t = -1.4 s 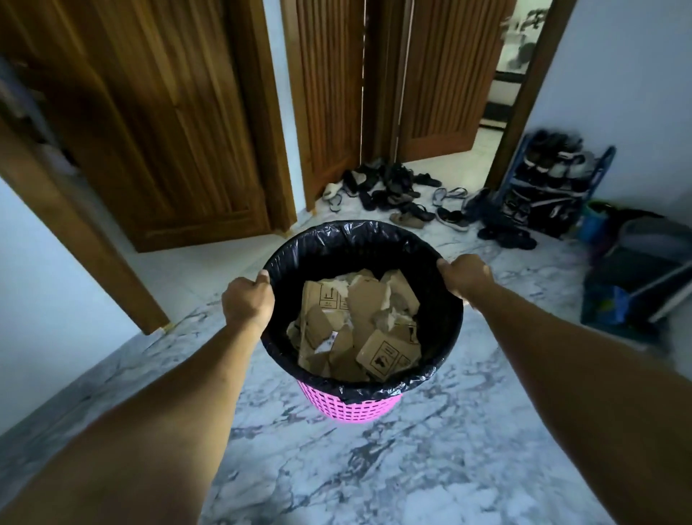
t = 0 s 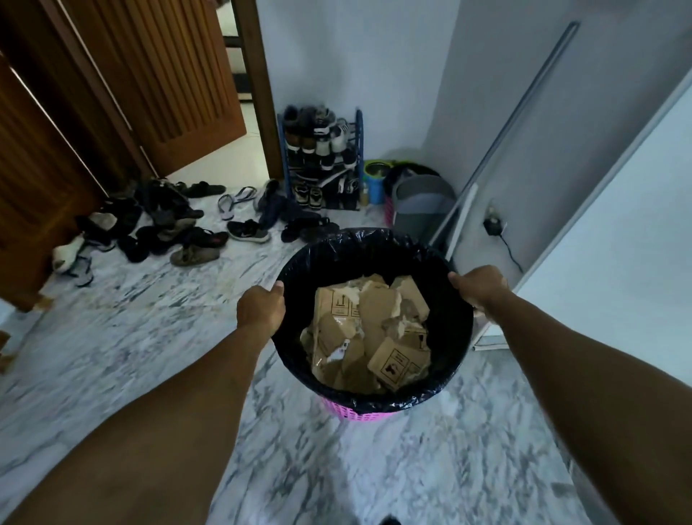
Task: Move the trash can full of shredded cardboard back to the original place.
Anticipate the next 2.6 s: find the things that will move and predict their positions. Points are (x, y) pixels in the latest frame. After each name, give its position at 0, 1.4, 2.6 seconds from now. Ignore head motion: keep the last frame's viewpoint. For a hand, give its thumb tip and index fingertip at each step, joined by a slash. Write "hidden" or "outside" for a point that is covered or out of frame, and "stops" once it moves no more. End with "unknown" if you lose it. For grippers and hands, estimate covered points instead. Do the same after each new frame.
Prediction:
pink trash can with black liner and cardboard scraps: (371, 324) (441, 272) (437, 289)
left hand: (277, 279)/(270, 309) (399, 268)/(395, 272) (399, 285)/(395, 286)
right hand: (446, 273)/(465, 292) (482, 262)/(484, 263) (471, 280)/(473, 279)

